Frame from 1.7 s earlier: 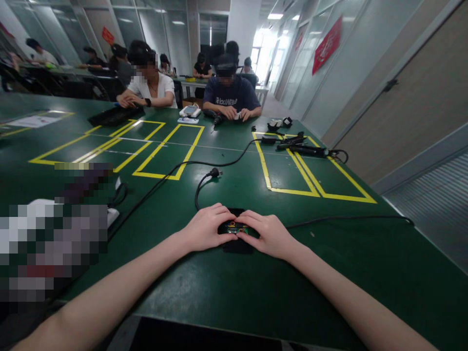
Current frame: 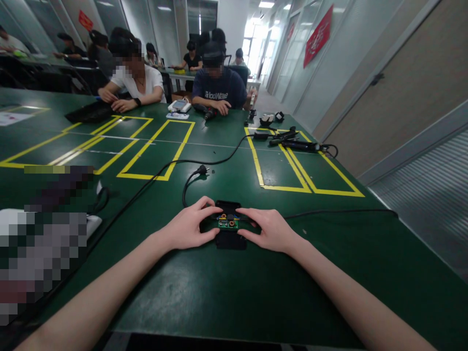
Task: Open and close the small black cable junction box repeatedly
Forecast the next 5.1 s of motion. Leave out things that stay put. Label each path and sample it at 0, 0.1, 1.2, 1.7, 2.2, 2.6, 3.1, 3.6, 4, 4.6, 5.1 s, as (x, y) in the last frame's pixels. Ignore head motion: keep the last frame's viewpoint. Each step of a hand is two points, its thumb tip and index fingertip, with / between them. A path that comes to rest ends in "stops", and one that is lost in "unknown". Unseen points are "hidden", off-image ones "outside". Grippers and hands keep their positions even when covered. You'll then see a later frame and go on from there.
black junction box lid: (228, 206) (228, 206) (228, 206) (228, 206) (228, 206) (228, 206) (228, 206) (229, 207) (228, 214) stops
green circuit board with black power cord: (228, 222) (228, 222) (228, 222) (231, 234) (230, 236) (227, 228) stops
left hand: (216, 230)/(224, 212) (216, 231)/(223, 214) (216, 220)/(219, 219) (211, 234)/(216, 234) (220, 250)/(224, 234) (219, 236)/(217, 222) (213, 214)/(214, 216) (221, 244)/(225, 207) (220, 240)/(223, 223) (221, 240)/(225, 216) (221, 239)/(228, 207)
right hand: (238, 230)/(234, 213) (239, 231)/(234, 216) (241, 222)/(237, 220) (243, 233)/(245, 233) (244, 236)/(244, 236) (239, 229)/(241, 229) (243, 219)/(239, 218) (242, 218)/(234, 208) (243, 224)/(236, 223) (247, 218)/(241, 223) (246, 219)/(241, 224)

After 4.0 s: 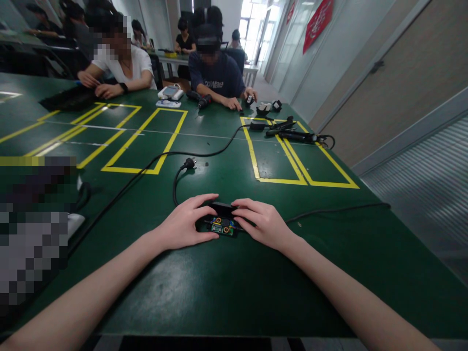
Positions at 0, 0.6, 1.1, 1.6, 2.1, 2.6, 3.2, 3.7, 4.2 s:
black junction box lid: (222, 208) (225, 209) (224, 210) (223, 220) (224, 221) (225, 222) (224, 218) (224, 221) (225, 224)
left hand: (214, 234)/(217, 218) (214, 235)/(219, 210) (215, 234)/(222, 202) (218, 229)/(223, 210) (219, 226)/(222, 218) (221, 226)/(224, 218) (220, 220)/(224, 215) (221, 227)/(227, 215) (225, 232)/(225, 218)
right hand: (237, 218)/(231, 217) (241, 212)/(236, 217) (240, 213)/(236, 218) (230, 236)/(229, 224) (230, 230)/(227, 222) (230, 229)/(227, 222) (232, 233)/(223, 233) (228, 234)/(227, 216) (230, 232)/(230, 221)

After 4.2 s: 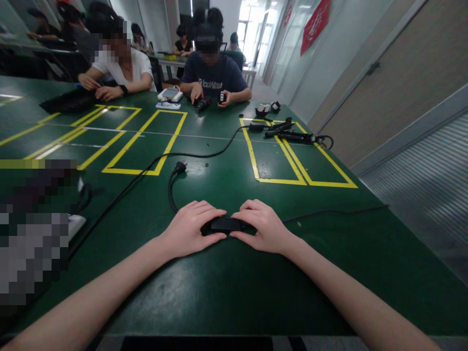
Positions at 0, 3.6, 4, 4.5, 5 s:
black junction box lid: (226, 224) hidden (235, 202) (234, 210) (223, 212)
black junction box base: (226, 231) hidden hidden (229, 244) (223, 244)
green circuit board with black power cord: hidden (310, 179) (238, 220) (237, 232) (238, 218)
left hand: (226, 232)/(225, 219) (226, 232)/(228, 234) (224, 228)/(228, 226) (218, 243)/(231, 222) (210, 237)/(222, 221)
right hand: (231, 232)/(231, 222) (298, 182)/(302, 177) (238, 225)/(232, 213) (237, 241)/(226, 229) (236, 226)/(237, 208)

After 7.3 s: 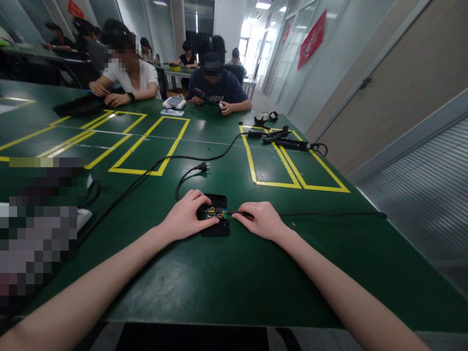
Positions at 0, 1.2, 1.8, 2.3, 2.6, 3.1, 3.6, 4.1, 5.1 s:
black junction box lid: (216, 201) (216, 201) (216, 201) (216, 201) (216, 201) (216, 201) (216, 201) (216, 201) (216, 211)
green circuit board with black power cord: (216, 214) (214, 222) (215, 223) (219, 226) (217, 224) (217, 223) (218, 223) (218, 223) (219, 228)
left hand: (218, 219)/(210, 208) (207, 207)/(187, 221) (207, 209)/(191, 219) (209, 212)/(197, 222) (209, 210)/(196, 220) (210, 207)/(197, 218) (212, 210)/(202, 220) (214, 211)/(203, 219) (210, 212)/(210, 211)
right hand: (233, 214)/(240, 219) (233, 219)/(239, 226) (235, 215)/(239, 223) (230, 217)/(231, 224) (229, 217)/(230, 222) (231, 212)/(241, 223) (227, 213)/(233, 223) (224, 213)/(233, 222) (232, 214)/(221, 204)

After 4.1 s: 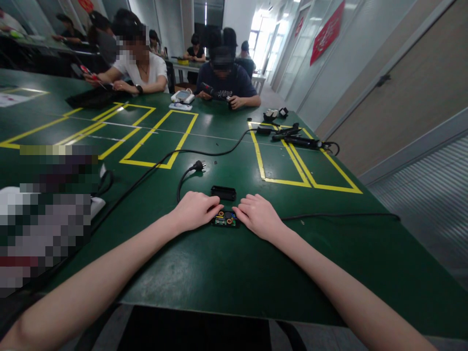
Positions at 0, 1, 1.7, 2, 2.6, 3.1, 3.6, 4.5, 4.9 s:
black junction box lid: (224, 193) (229, 203) (227, 210) (228, 213) (227, 218) (228, 216) (229, 212) stops
left hand: (221, 206)/(209, 213) (217, 206)/(218, 206) (214, 215)/(219, 209) (222, 233)/(220, 211) (219, 227)/(216, 217) (214, 222)/(224, 212) (218, 217)/(223, 210) (226, 218)/(229, 207) (227, 220)/(231, 208)
right hand: (231, 208)/(240, 218) (239, 209)/(229, 199) (242, 214)/(231, 208) (242, 217)/(233, 213) (238, 233)/(236, 224) (237, 227)/(235, 215) (233, 220)/(233, 212) (234, 219)/(229, 208) (233, 220)/(227, 209)

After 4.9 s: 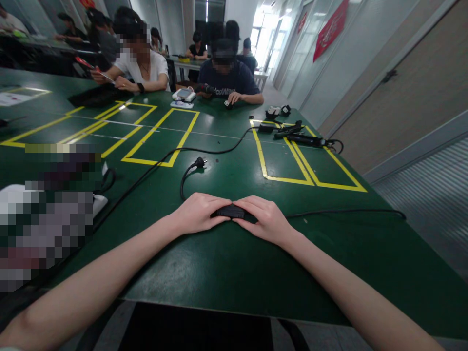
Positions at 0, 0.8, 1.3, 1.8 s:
left hand: (229, 218)/(233, 206) (228, 215)/(234, 199) (234, 222)/(237, 196) (235, 220)/(229, 208)

